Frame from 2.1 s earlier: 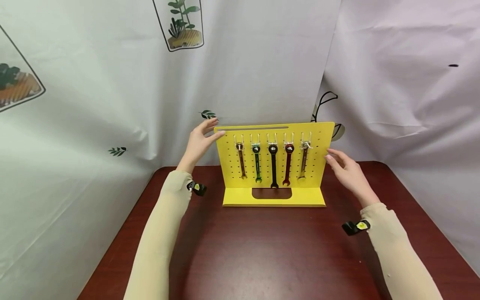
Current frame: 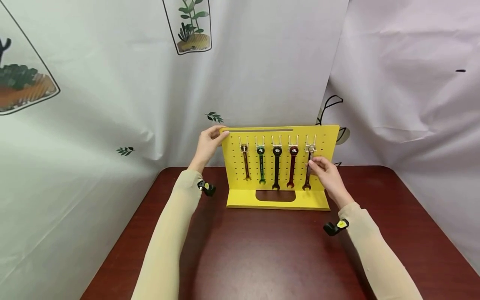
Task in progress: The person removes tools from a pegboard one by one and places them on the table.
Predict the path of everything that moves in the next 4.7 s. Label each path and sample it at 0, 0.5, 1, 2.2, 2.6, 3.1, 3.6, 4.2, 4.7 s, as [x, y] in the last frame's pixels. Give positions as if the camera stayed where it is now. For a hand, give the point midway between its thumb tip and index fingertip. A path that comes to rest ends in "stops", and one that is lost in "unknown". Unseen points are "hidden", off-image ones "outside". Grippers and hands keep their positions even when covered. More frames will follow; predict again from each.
silver wrench: [309, 168] [314, 170] [325, 169] [360, 184] [354, 194] [351, 202] [349, 206] [346, 213] [345, 213]
right hand: [308, 161] [312, 164] [324, 163] [359, 177] [352, 184] [348, 191] [346, 197] [341, 205] [341, 207]

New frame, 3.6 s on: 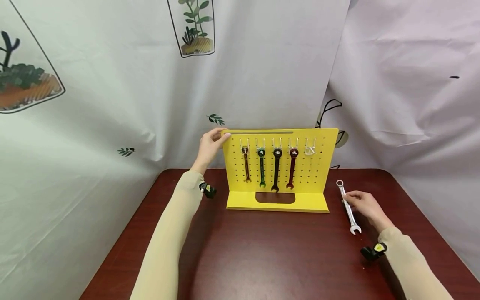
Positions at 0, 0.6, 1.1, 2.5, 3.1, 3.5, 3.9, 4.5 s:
right hand: [345, 198] [340, 206] [339, 208] [338, 202] [321, 185] [306, 177] [295, 169] [291, 162]

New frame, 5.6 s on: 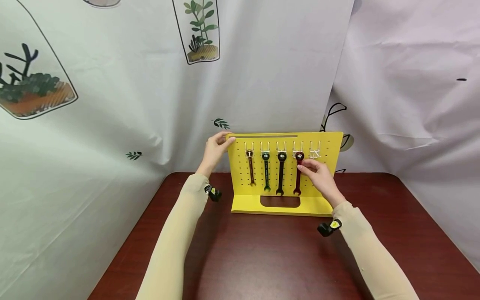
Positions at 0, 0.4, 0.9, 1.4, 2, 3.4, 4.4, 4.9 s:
red wrench: [299, 174] [299, 174] [300, 173] [311, 169] [335, 165] [373, 183] [372, 206] [371, 213]
right hand: [297, 165] [298, 166] [299, 164] [311, 161] [336, 157] [373, 167] [366, 192] [368, 198]

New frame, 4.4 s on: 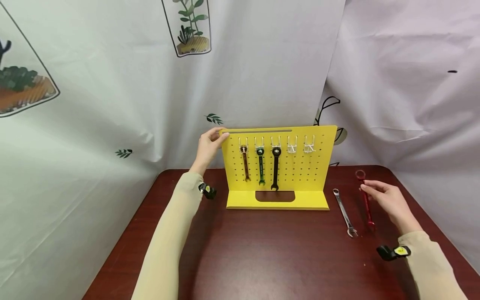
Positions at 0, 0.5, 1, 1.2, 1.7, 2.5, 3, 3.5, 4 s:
red wrench: [366, 199] [365, 206] [363, 209] [362, 211] [360, 214] [360, 217] stops
right hand: [360, 186] [362, 191] [359, 196] [358, 198] [356, 202] [354, 206] [355, 207] [355, 208] [354, 203]

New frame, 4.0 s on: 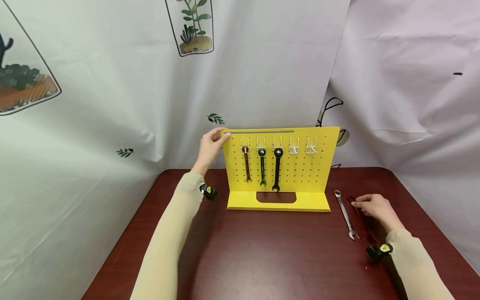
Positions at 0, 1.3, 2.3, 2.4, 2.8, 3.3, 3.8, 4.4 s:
right hand: [356, 205] [302, 178] [277, 165] stops

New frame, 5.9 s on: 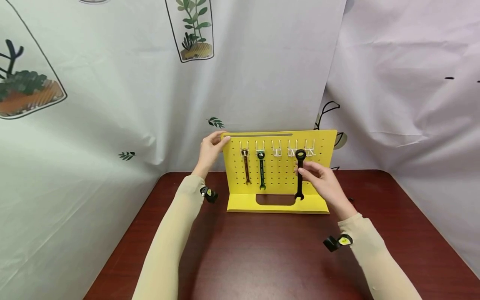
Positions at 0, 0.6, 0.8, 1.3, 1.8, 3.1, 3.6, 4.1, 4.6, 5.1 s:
black wrench: [300, 175] [339, 168] [353, 167] [371, 172] [374, 184] [369, 205] [367, 210] [366, 213] stops
right hand: [297, 167] [338, 160] [351, 158] [368, 161] [372, 172] [367, 193] [365, 197] [363, 200] [362, 202] [362, 204]

